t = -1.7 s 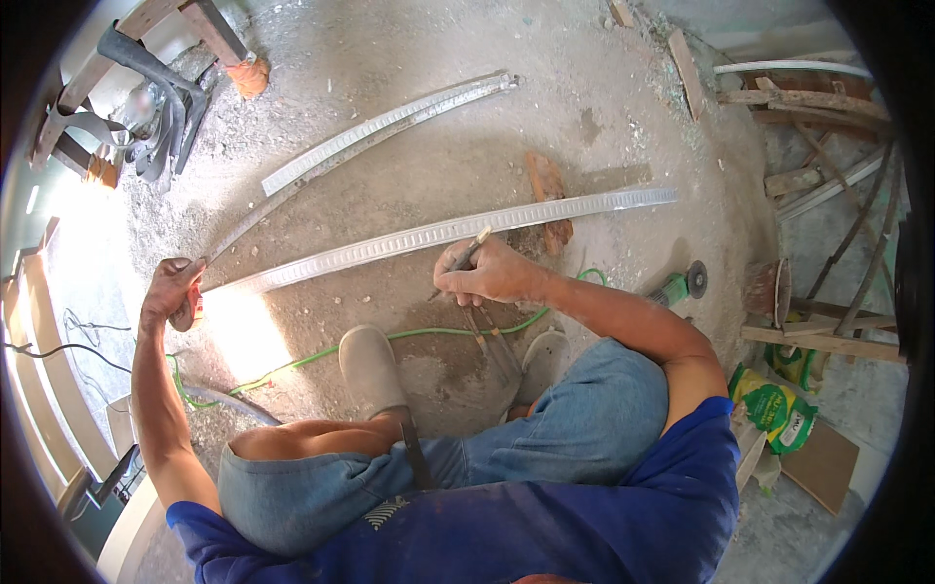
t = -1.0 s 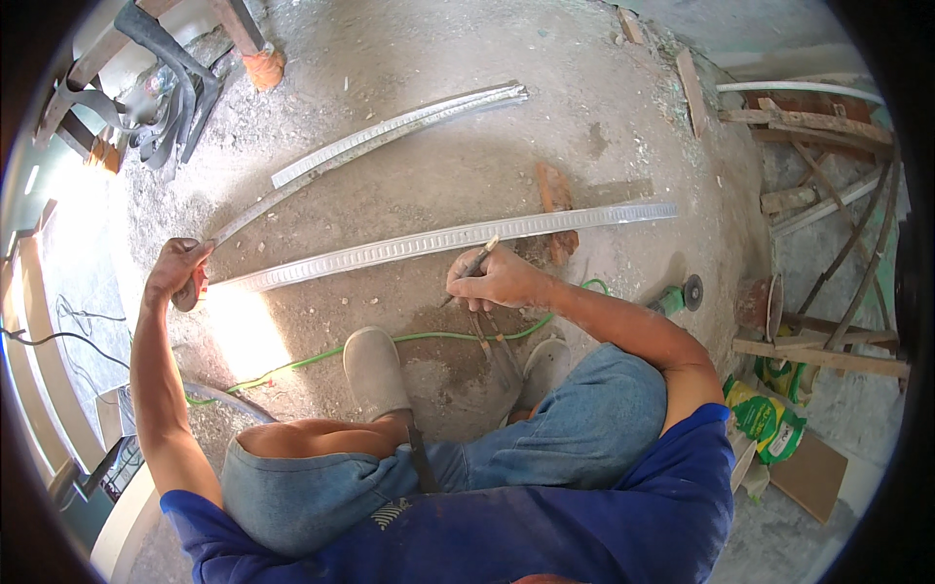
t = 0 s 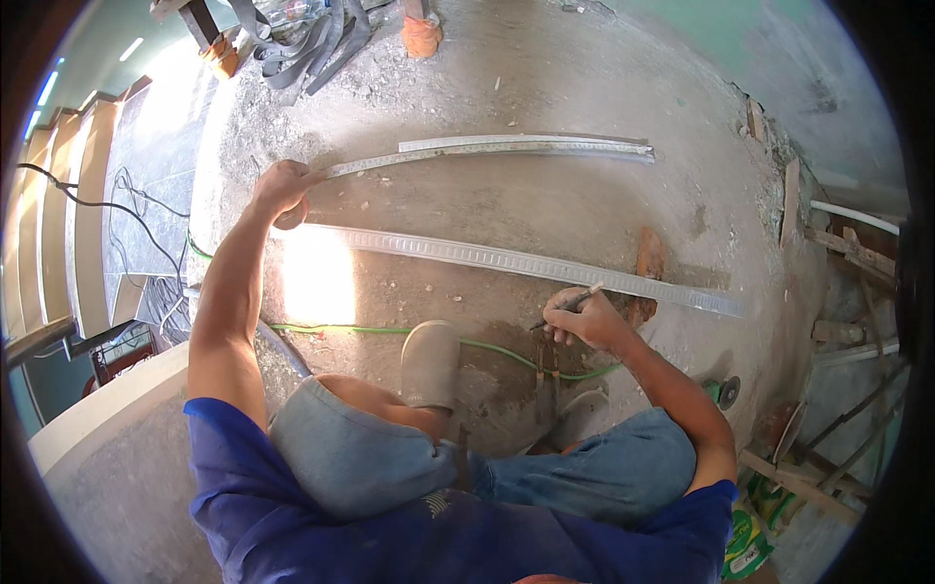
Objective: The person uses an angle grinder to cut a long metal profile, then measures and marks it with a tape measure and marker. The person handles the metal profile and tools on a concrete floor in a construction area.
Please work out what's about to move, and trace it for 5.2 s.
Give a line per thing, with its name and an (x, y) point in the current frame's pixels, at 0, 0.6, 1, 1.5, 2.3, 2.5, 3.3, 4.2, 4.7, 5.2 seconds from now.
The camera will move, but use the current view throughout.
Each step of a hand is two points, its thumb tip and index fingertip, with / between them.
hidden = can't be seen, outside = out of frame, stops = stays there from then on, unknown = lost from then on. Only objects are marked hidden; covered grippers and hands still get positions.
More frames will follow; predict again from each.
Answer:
black marker with white end: (568, 305) (568, 306) (568, 306) (568, 306) (549, 184) (506, 134) (521, 156) (440, 137) stops
right hand: (549, 314)/(548, 319) (550, 315)/(549, 320) (550, 315)/(549, 319) (550, 315)/(549, 320) (516, 199)/(523, 210) (473, 144)/(476, 155) (494, 155)/(491, 161) (417, 139)/(421, 141) (426, 136)/(427, 140) (426, 139)/(426, 142)

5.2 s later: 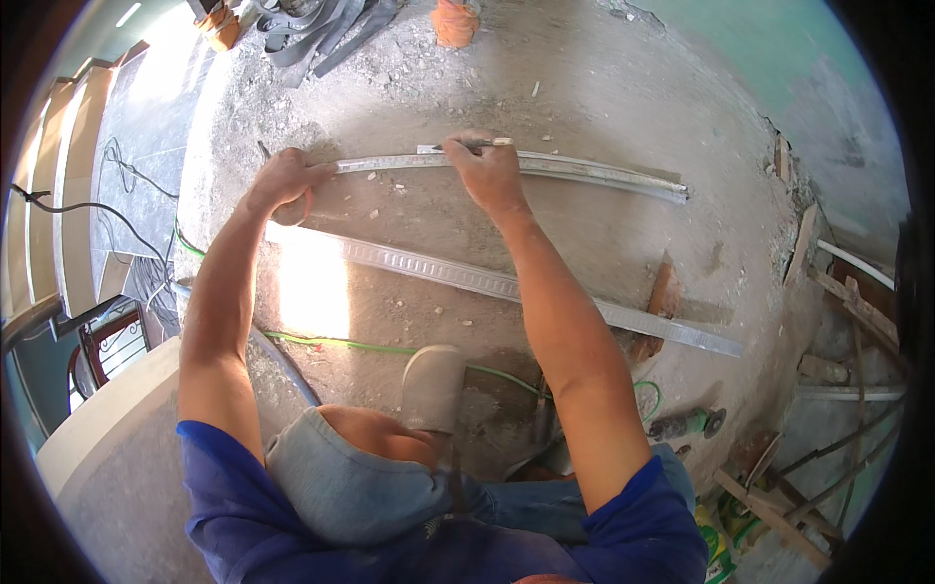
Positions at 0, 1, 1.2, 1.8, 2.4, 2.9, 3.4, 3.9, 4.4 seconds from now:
black marker with white end: (472, 143) (469, 144) (468, 144) (465, 143) (464, 142) (463, 143) (463, 142) (461, 142) (522, 151)
right hand: (449, 144)/(448, 146) (444, 146)/(445, 148) (442, 146)/(445, 148) (441, 146)/(442, 147) (441, 145)/(443, 146) (440, 145)/(443, 147) (440, 145)/(442, 147) (439, 145)/(442, 146) (490, 150)/(489, 148)

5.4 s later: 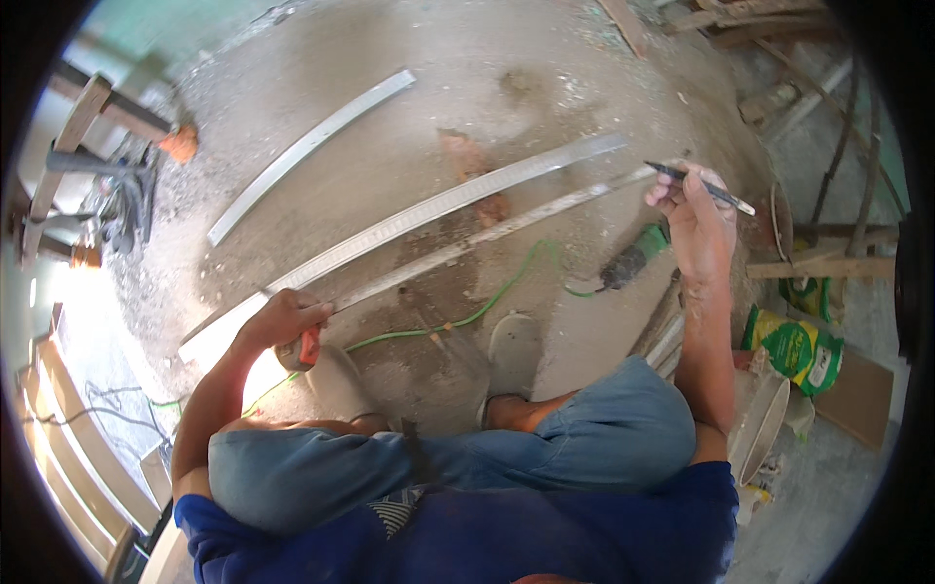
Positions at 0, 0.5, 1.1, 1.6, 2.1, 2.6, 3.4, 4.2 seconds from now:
red and grey tape measure: (298, 347) (281, 328) (285, 321) (284, 321) (288, 321) (289, 321) (310, 330) (331, 344)
black marker with white end: (700, 187) (710, 187) (696, 182) (684, 183) (672, 182) (666, 180) (690, 177) (578, 288)
left hand: (329, 309)/(318, 326) (305, 289)/(292, 309) (312, 281)/(296, 302) (312, 279)/(299, 300) (318, 279)/(303, 299) (319, 279)/(304, 299) (343, 291)/(331, 307) (367, 328)/(343, 321)
right hand: (692, 179)/(679, 167) (704, 177)/(695, 170) (690, 173)/(679, 167) (682, 174)/(670, 169) (670, 172)/(660, 169) (665, 172)/(654, 167) (690, 170)/(675, 160) (569, 308)/(576, 311)

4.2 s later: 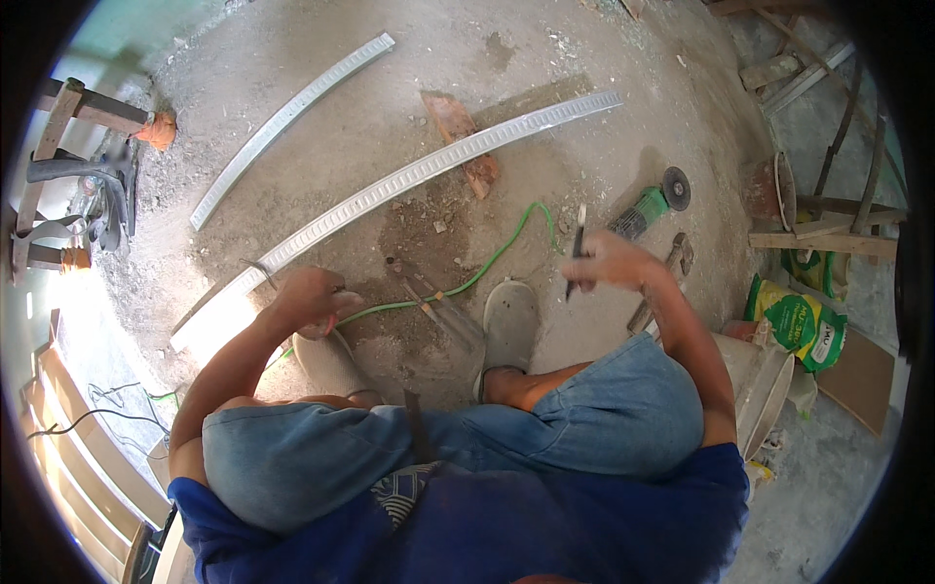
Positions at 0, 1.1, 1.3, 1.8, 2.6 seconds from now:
red and grey tape measure: (317, 321) (340, 289) stops
black marker with white end: (576, 253) (559, 329) (559, 329) (559, 329) hidden
long ribbed metal profile: (377, 191) (404, 171) (424, 152) (478, 133) (478, 133)
green corded angle grinder: (643, 213) (647, 220) (652, 218) (663, 183) (656, 194)
left hand: (355, 302)/(331, 296) (337, 228)/(330, 196) (388, 187)/(381, 160) (506, 196)/(512, 150) (566, 286)/(609, 258)
right hand: (566, 274)/(573, 277) (640, 205)/(641, 211) (645, 211)/(641, 212) (636, 176)/(618, 170) (616, 185)/(584, 181)

